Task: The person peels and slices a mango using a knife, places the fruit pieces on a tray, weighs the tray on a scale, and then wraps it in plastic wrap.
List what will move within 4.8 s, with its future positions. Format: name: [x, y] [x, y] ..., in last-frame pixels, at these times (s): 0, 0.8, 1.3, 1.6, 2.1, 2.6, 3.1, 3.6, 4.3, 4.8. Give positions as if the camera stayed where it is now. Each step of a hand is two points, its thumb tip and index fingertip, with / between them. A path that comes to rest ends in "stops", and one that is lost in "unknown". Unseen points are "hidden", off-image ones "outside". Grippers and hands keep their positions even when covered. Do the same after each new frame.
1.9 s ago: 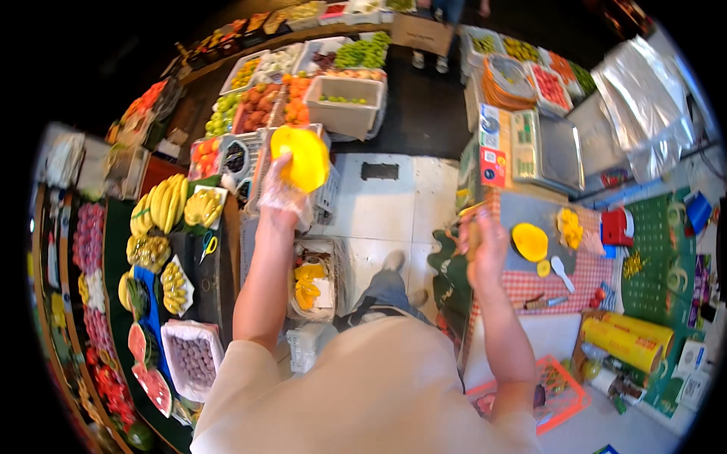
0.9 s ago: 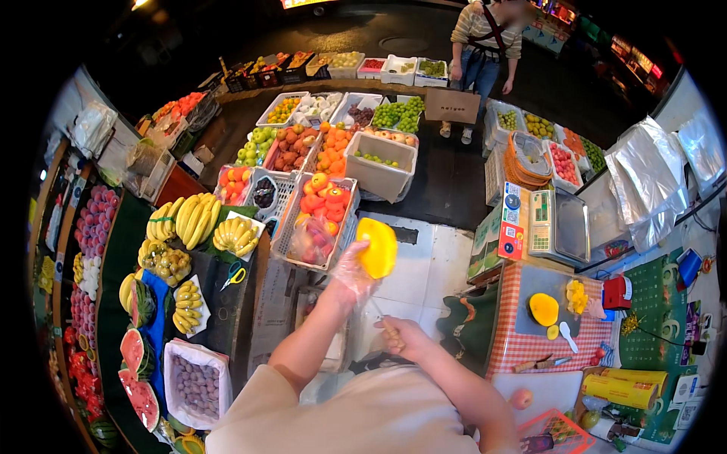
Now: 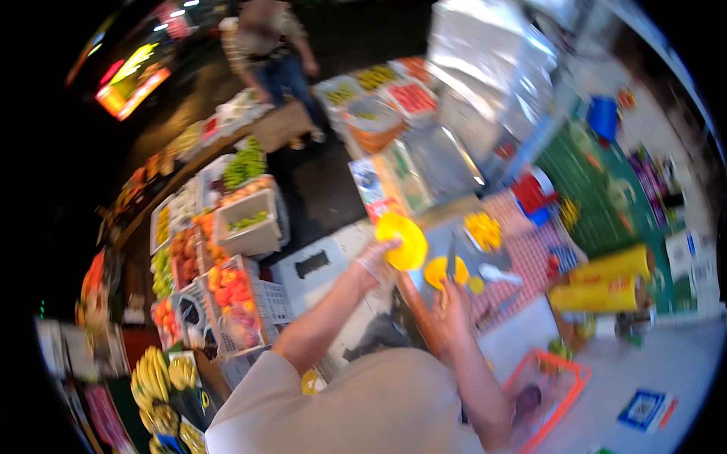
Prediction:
peeled yellow mango: [401, 241] [455, 223] [467, 220] [463, 222] [466, 220] [468, 225] [471, 228] [468, 227] [464, 228] [469, 224]
knife with wooden handle: [451, 263] [487, 229] [486, 232] [490, 233] [493, 236] [487, 244] [486, 243] [484, 243] [498, 251] [487, 248]
left hand: [403, 241]/[406, 232] [457, 229]/[455, 214] [470, 224]/[467, 214] [468, 220]/[464, 212] [470, 218]/[466, 209] [473, 228]/[470, 218] [475, 233]/[472, 224] [474, 234]/[471, 224] [465, 228]/[465, 217] [470, 223]/[467, 211]
right hand: [448, 279]/[442, 284] [480, 247]/[477, 254] [482, 245]/[487, 244] [488, 245]/[489, 249] [492, 245]/[485, 250] [490, 247]/[480, 248] [490, 247]/[480, 245] [489, 248]/[479, 243] [498, 260]/[487, 263] [489, 253]/[478, 251]

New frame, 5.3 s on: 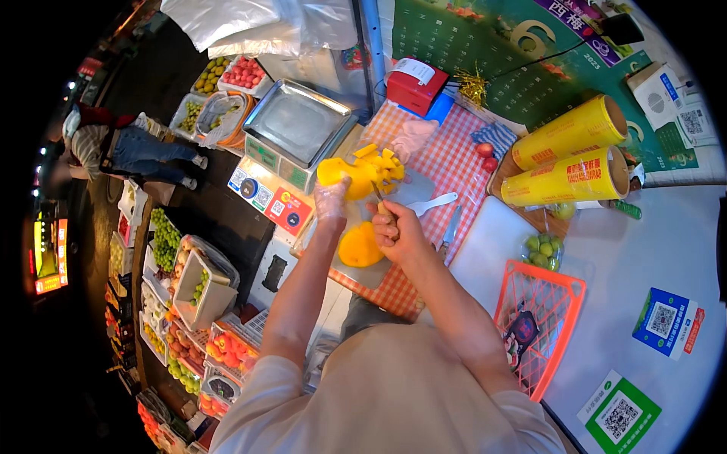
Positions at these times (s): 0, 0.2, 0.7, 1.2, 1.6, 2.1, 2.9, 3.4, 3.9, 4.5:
left hand: [350, 176]/[342, 164] [354, 178]/[347, 167] [354, 179]/[345, 167] [357, 181]/[348, 170] [356, 178]/[351, 170] [359, 185]/[353, 175] [349, 177]/[354, 171] [346, 177]/[348, 175] stops
right hand: [385, 200]/[371, 205] [386, 195]/[372, 201] [381, 198]/[368, 203] [381, 197]/[371, 203] [380, 192]/[369, 198] [376, 189]/[363, 197] [400, 219]/[402, 211] [407, 221]/[411, 208] [386, 216]/[389, 215] [382, 211]/[375, 223]

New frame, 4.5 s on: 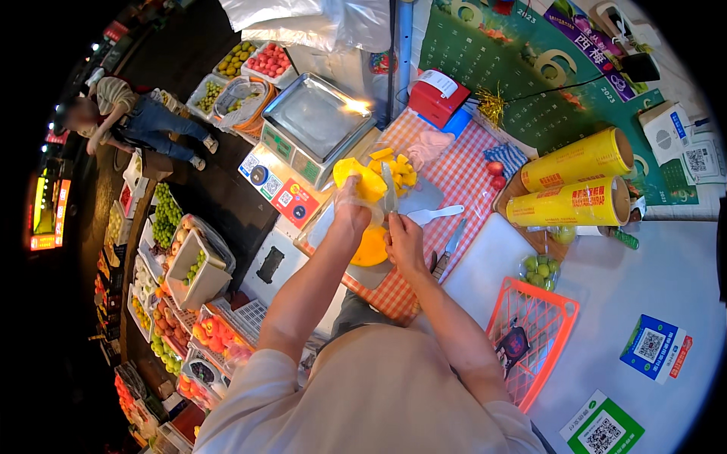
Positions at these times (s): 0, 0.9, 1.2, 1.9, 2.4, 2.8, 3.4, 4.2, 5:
peeled yellow mango: [360, 179] [366, 195] [369, 186] [373, 180] [372, 178] [370, 172] [367, 188] [374, 189] [382, 185]
knife with wooden handle: [390, 193] [402, 170] [396, 174] [391, 177] [393, 184] [399, 188] [395, 214] [413, 186] [409, 175]
left hand: [357, 173]/[358, 171] [370, 193]/[364, 175] [375, 189]/[366, 174] [379, 182]/[368, 172] [379, 178]/[371, 172] [376, 172]/[366, 167] [355, 164]/[370, 164] [364, 173]/[378, 178] [385, 193]/[379, 174]
right hand: [393, 213]/[383, 224] [417, 195]/[420, 189] [405, 198]/[412, 196] [400, 195]/[407, 190] [397, 197]/[405, 191] [406, 201]/[411, 200] [403, 235]/[407, 232] [417, 215]/[415, 213] [416, 200]/[420, 209]

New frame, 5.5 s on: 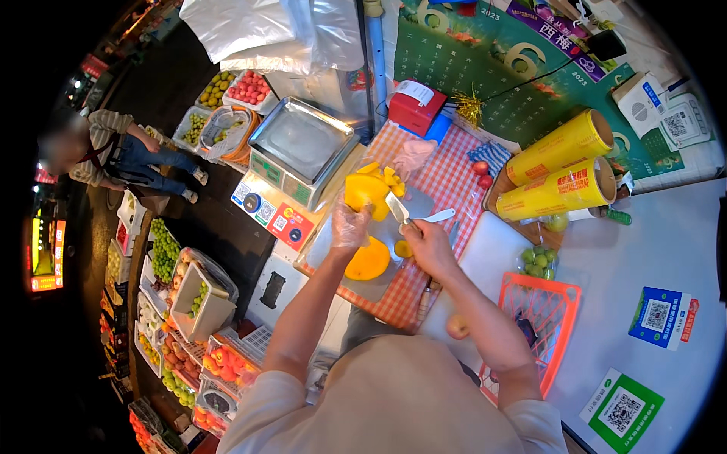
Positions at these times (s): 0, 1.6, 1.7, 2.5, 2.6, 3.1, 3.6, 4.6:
knife with wooden handle: [399, 210] [397, 194] [397, 195] [398, 195] [398, 196] [401, 191] [367, 208] [369, 210]
left hand: [372, 202]/[363, 186] [360, 198]/[370, 193] [360, 198]/[370, 193] [365, 200]/[369, 188] [366, 199]/[372, 187] [358, 197]/[367, 183] [348, 173]/[378, 170] [359, 172]/[380, 166]
right hand: [411, 223]/[412, 229] [406, 207]/[407, 197] [406, 207]/[407, 197] [407, 208]/[409, 199] [407, 209]/[409, 198] [410, 202]/[413, 191] [396, 224]/[392, 203] [400, 224]/[395, 206]

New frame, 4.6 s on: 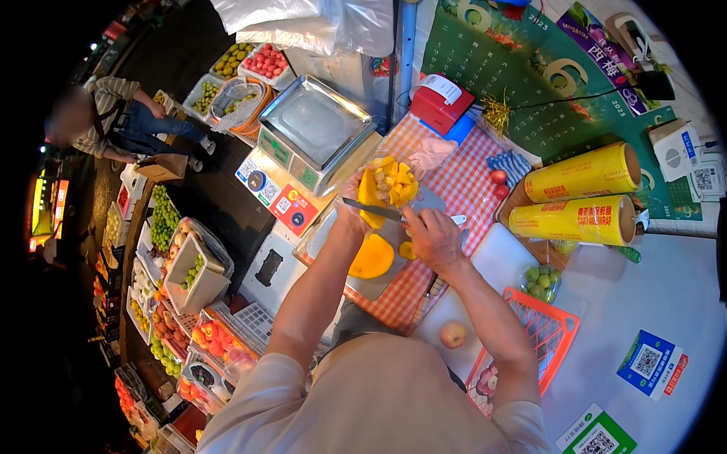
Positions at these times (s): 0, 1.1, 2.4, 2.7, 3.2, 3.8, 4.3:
knife with wooden handle: [378, 210] [376, 196] [411, 199] [427, 204] [407, 199] [414, 213] [416, 208]
right hand: [408, 228]/[406, 209] [402, 220]/[402, 202] [427, 219]/[430, 201] [444, 227]/[446, 219] [419, 219]/[422, 214] [419, 227]/[422, 210] [423, 224]/[430, 206]

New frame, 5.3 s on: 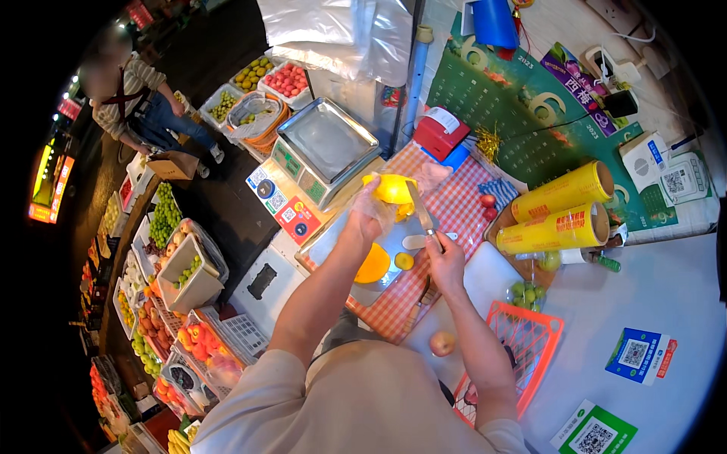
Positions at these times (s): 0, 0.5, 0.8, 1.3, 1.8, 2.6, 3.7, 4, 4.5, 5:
peeled yellow mango: [392, 188] [390, 199] [381, 203] [372, 214] [376, 217] [375, 220] [373, 223] [371, 224] [355, 222] [307, 246]
knife with wooden handle: [423, 213] [418, 228] [410, 236] [378, 219] [369, 229] [381, 213] [401, 216] [409, 207] [416, 202] [419, 216]
left hand: [376, 175]/[390, 175] [357, 181]/[385, 177] [357, 179]/[390, 180] [369, 178]/[395, 179] [373, 182]/[395, 182] [372, 182]/[394, 182] [367, 191]/[391, 192] [369, 196]/[388, 197] [339, 193]/[371, 190] [284, 221]/[315, 213]
right hand: [428, 238]/[425, 237] [425, 246]/[414, 249] [419, 255]/[408, 260] [410, 245]/[410, 223] [402, 245]/[396, 225] [408, 235]/[407, 216] [413, 233]/[415, 217] [416, 225]/[422, 213] [422, 217]/[422, 219] [425, 233]/[423, 232]

